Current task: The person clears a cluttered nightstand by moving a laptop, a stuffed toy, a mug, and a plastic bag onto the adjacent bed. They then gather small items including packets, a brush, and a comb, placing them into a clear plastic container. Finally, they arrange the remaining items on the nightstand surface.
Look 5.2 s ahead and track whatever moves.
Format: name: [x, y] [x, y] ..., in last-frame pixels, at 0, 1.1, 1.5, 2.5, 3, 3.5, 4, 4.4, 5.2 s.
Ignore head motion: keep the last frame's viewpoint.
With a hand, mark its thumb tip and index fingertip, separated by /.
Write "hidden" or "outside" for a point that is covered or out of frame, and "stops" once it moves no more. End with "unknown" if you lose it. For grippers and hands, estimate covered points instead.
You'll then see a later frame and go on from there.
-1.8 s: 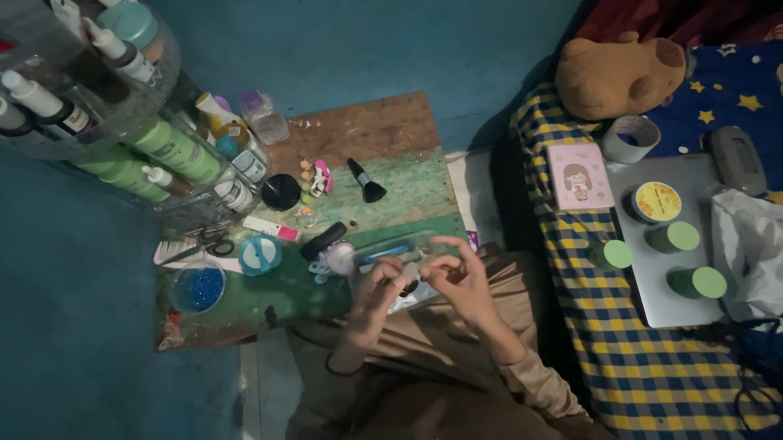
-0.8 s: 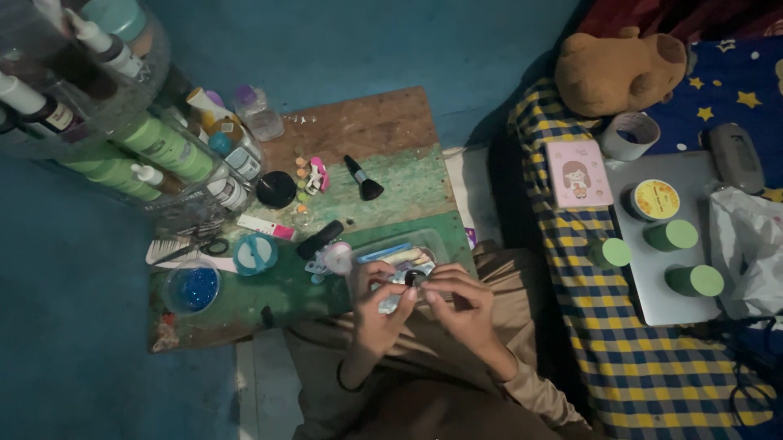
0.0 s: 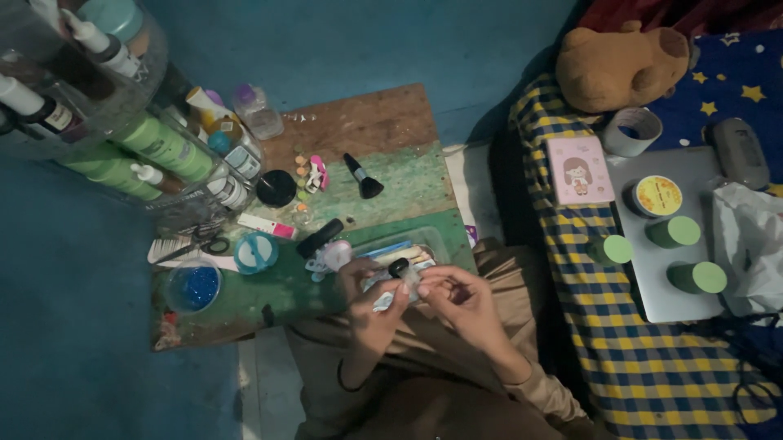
small clear bottle with black cap: [404, 273] [407, 276] [404, 281] [373, 252] [355, 259] stops
pink heart-shaped case: [336, 254] [336, 254] [336, 254] [336, 254] [336, 254] [336, 254] [331, 255] [330, 246] [346, 191]
left hand: [407, 287]/[402, 282] [409, 295]/[413, 291] [408, 297]/[415, 298] [370, 273]/[371, 260] [353, 280]/[357, 270] [368, 275]/[364, 262] [325, 271]/[318, 240] [335, 265]/[325, 229] [333, 224]/[324, 197]
right hand: [424, 292]/[420, 274] [422, 299]/[420, 279] [419, 299]/[415, 285] [411, 257]/[402, 248] [371, 262]/[368, 262] [374, 264]/[363, 259] [443, 248]/[439, 239] [447, 263]/[441, 228] [450, 268]/[436, 232]

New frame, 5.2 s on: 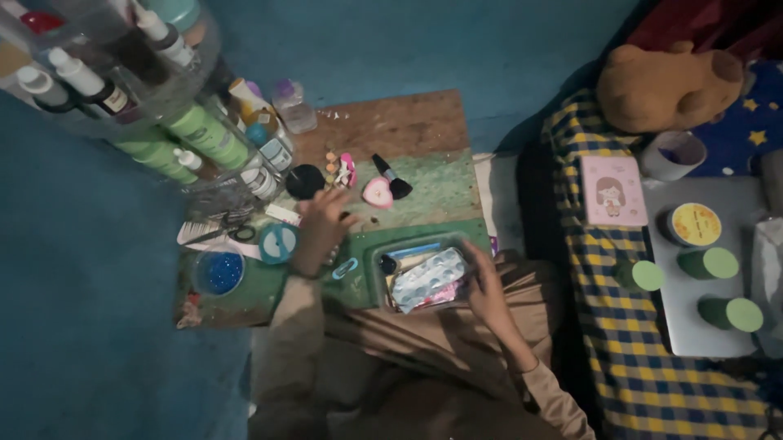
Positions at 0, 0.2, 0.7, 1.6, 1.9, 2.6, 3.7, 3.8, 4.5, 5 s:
flat black oblong case: [340, 223] [338, 222] [285, 221] [316, 259] [314, 270] stops
pale blue blister pack: [340, 247] [340, 247] [340, 247] [400, 240] [410, 253] [411, 266] hidden hidden [401, 277] [401, 277]
white stick with pink end: [281, 214] [281, 214] [281, 214] [281, 214] [281, 214] [281, 214] [436, 253] [437, 255] [417, 256] [417, 256]
left hand: [360, 221]/[353, 193] [340, 237]/[335, 218] [287, 225]/[288, 220] [340, 280]/[346, 262] [402, 277]/[403, 262] [393, 279]/[390, 263] [427, 263]/[433, 244] [427, 264]/[434, 246] [364, 255]/[362, 233] [306, 280]/[300, 265]
right hand: [472, 279]/[463, 241] [464, 279]/[454, 246] [416, 262]/[411, 241] [426, 235]/[421, 225] [432, 254]/[430, 248] [427, 261]/[422, 251] [498, 274]/[493, 262] [502, 275]/[497, 263] [501, 284]/[496, 272] [501, 288]/[495, 277]

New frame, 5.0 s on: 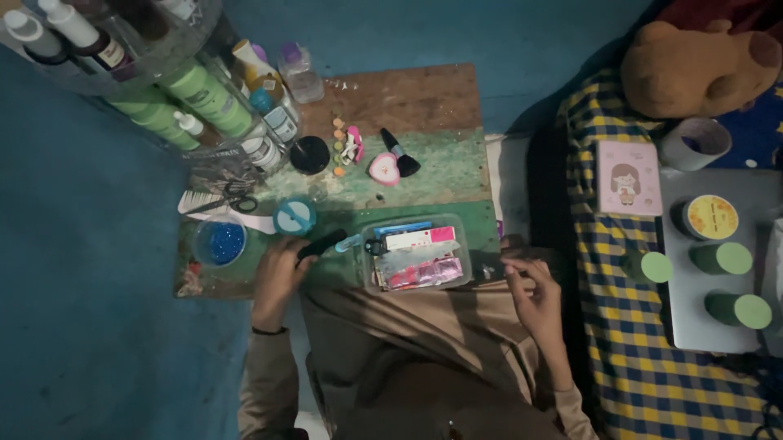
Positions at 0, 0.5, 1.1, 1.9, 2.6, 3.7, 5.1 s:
flat black oblong case: [322, 244] [417, 265] [405, 255] stops
light blue hair clip: [349, 243] [349, 243] [349, 243] [436, 255] [426, 265] hidden hidden
round teal and white case: [294, 216] [294, 216] [294, 216] [294, 216] [303, 217] [433, 257] [388, 76]
left hand: [312, 257]/[306, 241] [395, 273]/[396, 260] [353, 254]/[346, 238] [421, 261]/[429, 248] [325, 229]/[300, 203] [449, 291]/[452, 252] [370, 290]/[341, 262]
right hand: [508, 271]/[503, 260] [507, 273]/[503, 262] [500, 273]/[496, 262] [512, 273]/[509, 262] [507, 272]/[503, 263] [509, 276]/[504, 263] [433, 194]/[429, 168]

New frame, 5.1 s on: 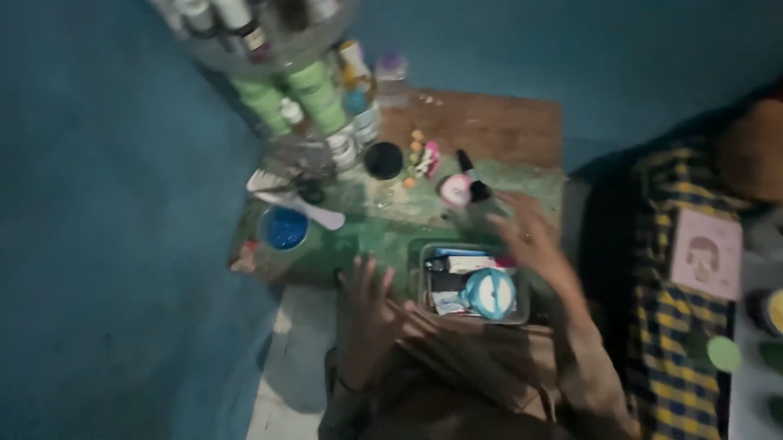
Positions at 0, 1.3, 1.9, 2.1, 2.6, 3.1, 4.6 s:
pink heart-shaped case: [455, 191] [455, 191] [455, 191] [455, 191] [439, 197] [434, 231] [423, 219]
clear plastic container: [472, 282] [471, 99] [453, 95] stops
black makeup brush: [472, 177] [472, 177] [472, 177] [472, 177] [452, 185] [444, 211] [435, 79]
left hand: [413, 303]/[393, 269] [464, 102]/[453, 65] [436, 88]/[416, 61] [418, 97]/[415, 84] [443, 198]/[439, 181] [444, 245]/[434, 208] [427, 233]/[414, 195]
right hand: [497, 222]/[499, 196] [511, 98]/[522, 81] [492, 95]/[502, 79] [494, 96]/[507, 82] [450, 204]/[456, 180] [452, 233]/[452, 208] [426, 238]/[432, 207]

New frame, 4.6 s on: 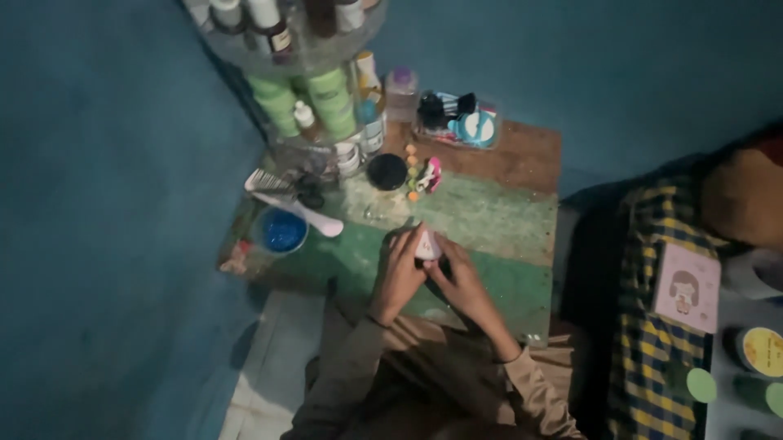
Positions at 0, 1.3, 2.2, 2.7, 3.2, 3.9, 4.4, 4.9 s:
pink heart-shaped case: [427, 247] [357, 193] stops
clear cup of blue beads: [280, 231] [280, 231] [280, 231] [282, 232] [266, 232] [265, 227] [271, 220] [276, 217]
pale pink comb: [291, 204] [291, 204] [291, 204] [291, 204] [295, 208] [333, 209] [437, 83] [362, 86]
left hand: [430, 262]/[421, 224] [346, 192]/[334, 175] [299, 184]/[257, 153] [299, 252]/[253, 196] [289, 249]/[229, 211] [290, 235]/[229, 212] [298, 232]/[236, 213] [300, 232]/[240, 210]
right hand: [429, 266]/[437, 235] [441, 263]/[437, 253] [440, 264]/[436, 253] [440, 266]/[436, 255] [325, 242]/[322, 213] [378, 221]/[379, 210] [414, 120]/[421, 102] [378, 126]/[374, 107]

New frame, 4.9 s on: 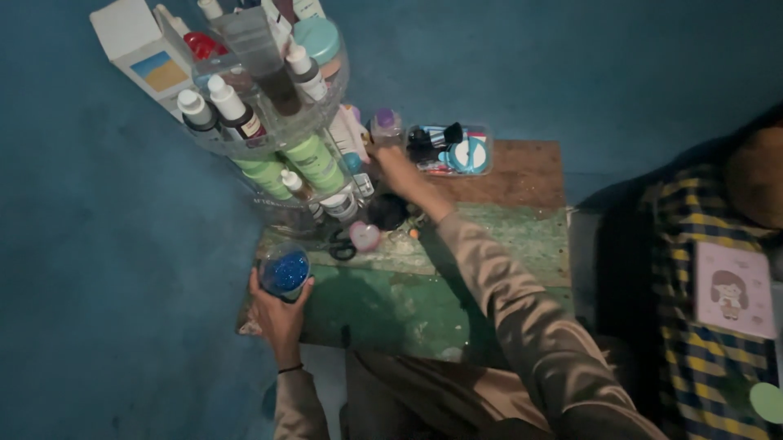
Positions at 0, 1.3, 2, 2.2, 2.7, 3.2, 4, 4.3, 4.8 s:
clear cup of blue beads: [286, 271] [271, 263] stops
black scissors: [332, 246] [332, 246] [341, 269] [358, 288] [425, 274] [415, 228] [362, 151] hidden hidden
left hand: [312, 282]/[252, 270] [359, 268]/[338, 247] [331, 254]/[329, 248] [334, 261]/[333, 253] [365, 261]/[367, 248] [377, 244]/[384, 241] [313, 270]/[302, 258] [323, 286]/[316, 273] [330, 306]/[325, 290]
right hand: [371, 166]/[364, 150] [492, 306]/[489, 292] [525, 336]/[517, 323] [485, 319]/[486, 294] [454, 250]/[483, 224] [413, 247]/[412, 196] [360, 171]/[361, 152] [365, 183]/[352, 139] [368, 189]/[373, 143]

